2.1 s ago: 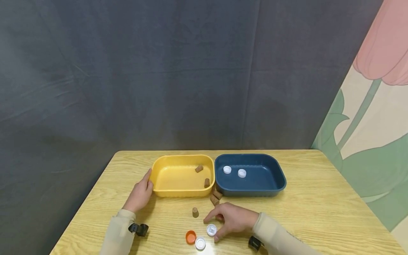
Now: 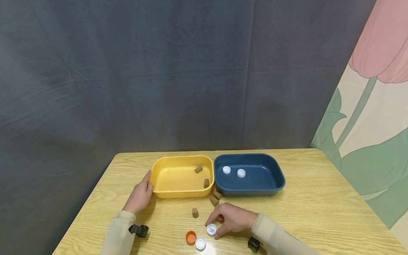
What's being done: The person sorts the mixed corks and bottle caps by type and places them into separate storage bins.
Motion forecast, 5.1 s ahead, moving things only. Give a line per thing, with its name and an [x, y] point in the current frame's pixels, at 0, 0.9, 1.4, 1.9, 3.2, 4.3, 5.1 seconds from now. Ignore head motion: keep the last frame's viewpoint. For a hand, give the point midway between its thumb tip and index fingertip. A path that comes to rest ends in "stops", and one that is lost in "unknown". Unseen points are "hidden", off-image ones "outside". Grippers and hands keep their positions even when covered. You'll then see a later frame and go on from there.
white bottle cap: [211, 229] [218, 216] [225, 197] [233, 178] [234, 167] [235, 167] [233, 173]
right hand: [215, 233] [221, 219] [227, 202] [236, 181] [237, 170] [238, 169] [238, 167]

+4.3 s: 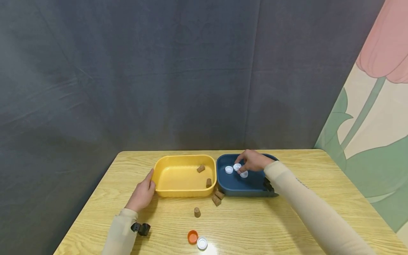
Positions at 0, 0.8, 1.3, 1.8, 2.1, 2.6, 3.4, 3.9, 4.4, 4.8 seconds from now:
white bottle cap: [202, 244] [202, 244] [202, 244] [202, 244] [202, 244] [202, 244] [202, 244] [202, 243] [204, 238] [208, 228]
right hand: [241, 169] [240, 167] [229, 180] [214, 218] [209, 230] [206, 240] [205, 246] [205, 247] [207, 243] [211, 233]

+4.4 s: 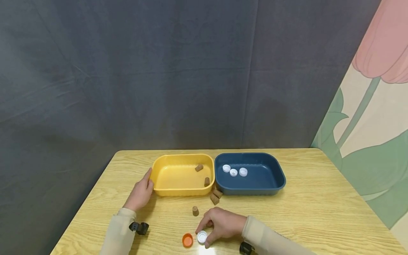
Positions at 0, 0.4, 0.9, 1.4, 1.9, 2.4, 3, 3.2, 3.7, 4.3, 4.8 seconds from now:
white bottle cap: [202, 237] [206, 226] [212, 207] [220, 189] [229, 176] [236, 164] [238, 163] [238, 164] [239, 165] [234, 170] [234, 170]
right hand: [205, 242] [209, 231] [215, 211] [222, 192] [231, 179] [239, 168] [242, 166] [242, 167] [242, 168] [242, 168] [234, 170]

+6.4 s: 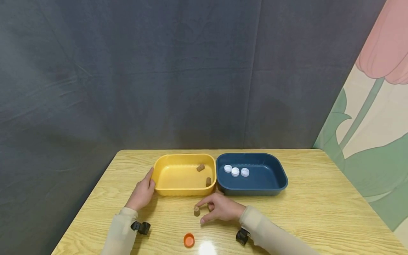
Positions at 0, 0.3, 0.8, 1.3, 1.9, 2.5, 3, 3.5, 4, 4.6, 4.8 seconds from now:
brown cork: [196, 211] [196, 211] [195, 210] [194, 211] [197, 209] [200, 184] [200, 171] [198, 167] [195, 168] [193, 171] [203, 178]
right hand: [202, 215] [200, 215] [197, 215] [197, 217] [199, 213] [201, 187] [201, 176] [200, 173] [198, 172] stops

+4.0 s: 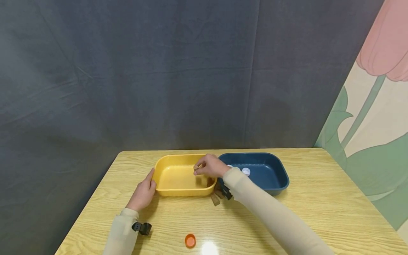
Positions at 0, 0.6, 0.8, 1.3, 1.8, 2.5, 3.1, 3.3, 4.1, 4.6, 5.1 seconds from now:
brown cork: [196, 169] [193, 171] [203, 179] stops
right hand: [198, 172] [196, 174] [196, 173] [199, 176] [212, 202] [217, 203] [217, 204] [217, 203] [217, 204] [215, 205] [211, 198]

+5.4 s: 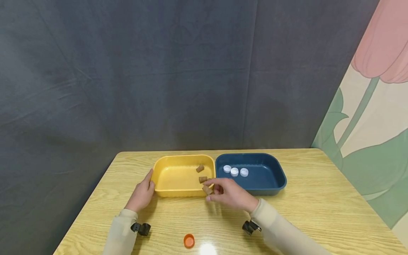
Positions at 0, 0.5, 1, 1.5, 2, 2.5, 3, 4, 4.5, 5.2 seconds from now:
brown cork: [207, 190] [204, 181] [199, 172] [195, 168] [193, 169] [193, 170] [195, 181] stops
right hand: [208, 192] [206, 184] [201, 175] [196, 170] [195, 171] [195, 172] [196, 172] [199, 213] [197, 235] [194, 241]

